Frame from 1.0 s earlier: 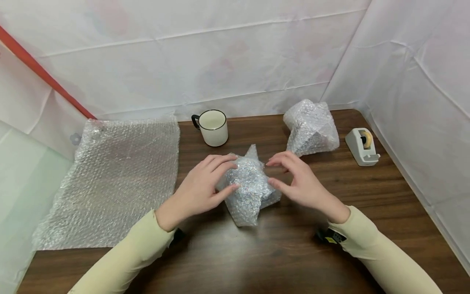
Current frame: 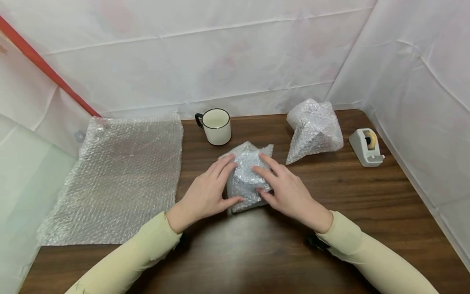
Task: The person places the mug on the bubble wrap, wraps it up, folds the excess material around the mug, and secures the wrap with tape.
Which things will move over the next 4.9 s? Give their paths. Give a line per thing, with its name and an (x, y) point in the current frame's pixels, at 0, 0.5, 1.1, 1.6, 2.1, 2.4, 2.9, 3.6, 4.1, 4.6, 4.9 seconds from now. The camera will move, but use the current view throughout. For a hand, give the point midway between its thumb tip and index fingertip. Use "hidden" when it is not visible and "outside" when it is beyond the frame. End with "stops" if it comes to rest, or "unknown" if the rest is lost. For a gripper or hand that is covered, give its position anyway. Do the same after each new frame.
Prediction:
bubble-wrapped bundle: (247, 176) (254, 157) (257, 141) (259, 133) (259, 130) stops
bubble wrap sheet: (120, 181) (120, 181) (120, 181) (120, 181) (120, 182) (120, 182) (138, 197) (183, 208) (208, 213) (226, 219) (234, 217)
left hand: (234, 182) (241, 162) (223, 158) (185, 162) (162, 174) (165, 177) (175, 179) (196, 178) (210, 181) (213, 184) (208, 182)
right hand: (249, 179) (254, 161) (257, 141) (256, 133) (255, 129) (254, 129) (260, 132) (246, 166) (246, 190) (261, 188) (271, 187)

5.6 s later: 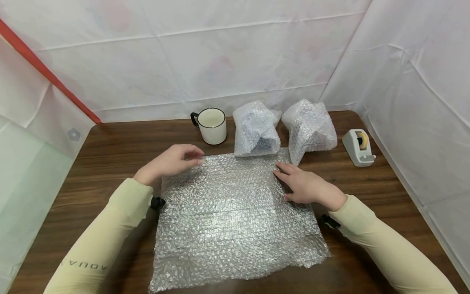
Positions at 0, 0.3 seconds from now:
left hand: (195, 159) (187, 136)

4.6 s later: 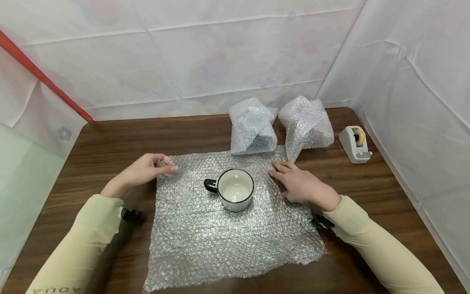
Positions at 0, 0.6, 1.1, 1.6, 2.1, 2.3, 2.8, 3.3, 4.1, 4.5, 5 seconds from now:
left hand: (167, 166) (180, 161) (203, 169) (211, 180) (214, 191) stops
right hand: (269, 184) (269, 184) (269, 184) (269, 184) (277, 193) (292, 200) (297, 228) (296, 233) (290, 233) (304, 211) (272, 191)

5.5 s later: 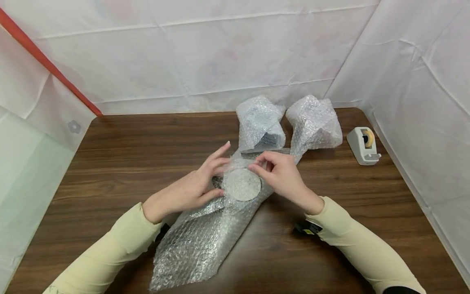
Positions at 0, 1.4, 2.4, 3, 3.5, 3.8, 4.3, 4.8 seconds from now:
white mug with black handle: (242, 189) (242, 189) (241, 195) (243, 198) stops
left hand: (222, 179) (225, 192) (224, 195) (225, 198) (227, 201) (229, 201) (227, 201) (213, 198)
right hand: (246, 168) (287, 165) (284, 185) (288, 191) (286, 177) (274, 186) (248, 200) (248, 200)

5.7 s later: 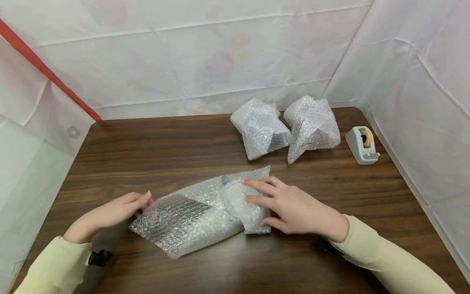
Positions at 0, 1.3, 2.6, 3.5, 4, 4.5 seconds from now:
bubble wrap sheet: (213, 212) (229, 206) (236, 207) stops
left hand: (145, 208) (195, 187) (248, 207) (251, 214) stops
right hand: (246, 212) (241, 215) (250, 192) (325, 150) (371, 146) (367, 145)

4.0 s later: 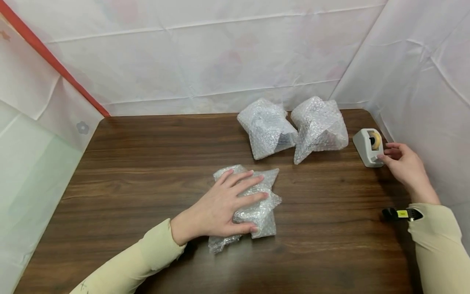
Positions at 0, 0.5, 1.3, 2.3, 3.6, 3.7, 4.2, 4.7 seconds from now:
strip of clear tape: hidden (376, 152) (394, 145) (373, 167) (265, 204) stops
right hand: (380, 148) (376, 148) (402, 153) (368, 176) (265, 214) stops

